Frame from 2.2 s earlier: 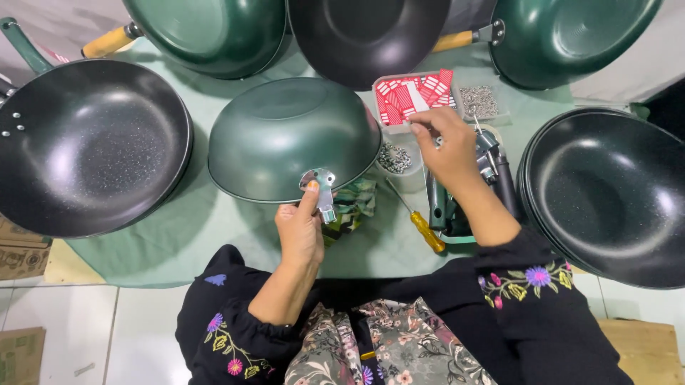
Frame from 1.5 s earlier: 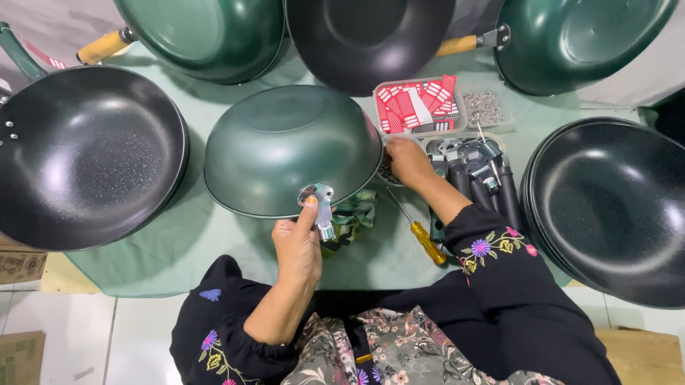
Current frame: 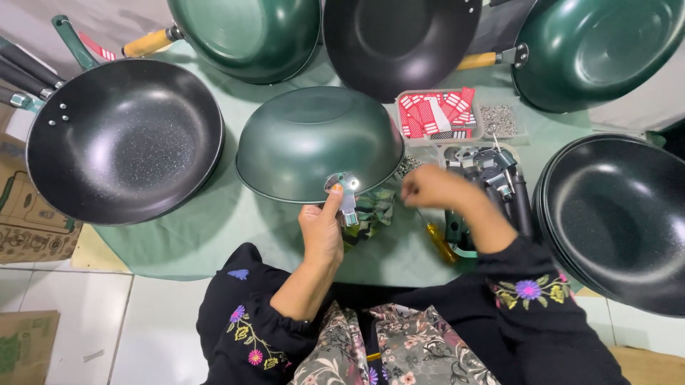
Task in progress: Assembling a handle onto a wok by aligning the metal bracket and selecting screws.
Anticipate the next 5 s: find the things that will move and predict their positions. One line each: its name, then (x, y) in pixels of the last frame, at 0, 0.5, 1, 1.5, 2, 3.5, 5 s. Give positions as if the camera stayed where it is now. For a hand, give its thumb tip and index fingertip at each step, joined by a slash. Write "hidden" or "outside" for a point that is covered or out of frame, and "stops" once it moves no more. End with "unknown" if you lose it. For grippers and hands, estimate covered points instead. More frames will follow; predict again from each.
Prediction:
right hand: (409, 201)/(407, 199) (340, 201)/(339, 196) (353, 182)/(357, 175) (351, 188)/(355, 180) (351, 187)/(355, 173) (370, 197)/(370, 184) (412, 156)/(412, 156)

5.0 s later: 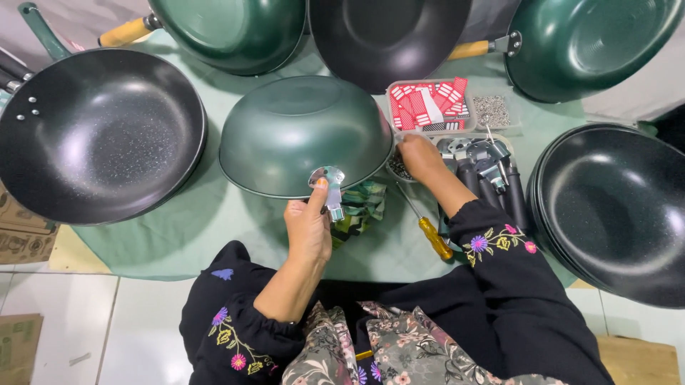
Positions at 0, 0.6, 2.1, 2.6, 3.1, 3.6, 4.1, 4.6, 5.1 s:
right hand: (404, 150)/(405, 149) (405, 152)/(406, 149) (345, 180)/(342, 182) (342, 179)/(342, 183) (346, 177)/(343, 182) (345, 181)/(346, 178) (347, 179)/(344, 182) (343, 181)/(350, 184) (345, 179)/(344, 177)

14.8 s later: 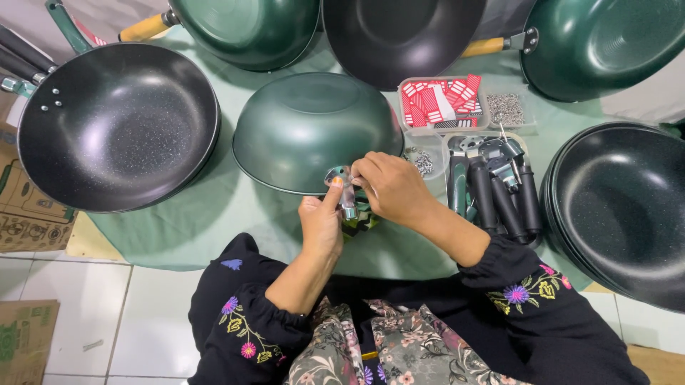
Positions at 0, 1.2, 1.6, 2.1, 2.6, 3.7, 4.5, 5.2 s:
right hand: (352, 174)/(360, 176) (435, 135)/(433, 131) (417, 152)/(413, 147) (420, 150)/(420, 147) (420, 149)/(419, 146) (426, 146)/(421, 143) (372, 211)/(373, 204) (345, 174)/(346, 159)

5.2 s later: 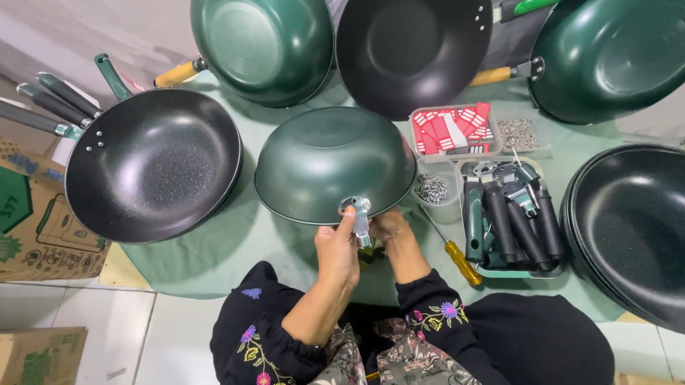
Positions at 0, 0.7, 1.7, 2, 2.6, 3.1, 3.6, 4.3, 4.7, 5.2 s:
left hand: (351, 213)/(343, 206) (351, 219)/(343, 210) (355, 215)/(349, 207) (357, 216)/(353, 210) (353, 210)/(352, 208) (355, 210)/(353, 210) (354, 213)/(350, 208) (355, 215)/(350, 207) (357, 214)/(351, 207) (362, 215)/(359, 210)
right hand: (358, 207)/(358, 193) (383, 235)/(381, 217) (376, 220)/(375, 198) (378, 218)/(378, 200) (451, 181)/(442, 172) (459, 161)/(452, 157) (435, 185)/(428, 188) (430, 180)/(431, 179) (445, 160)/(436, 162) (378, 198)/(378, 194)

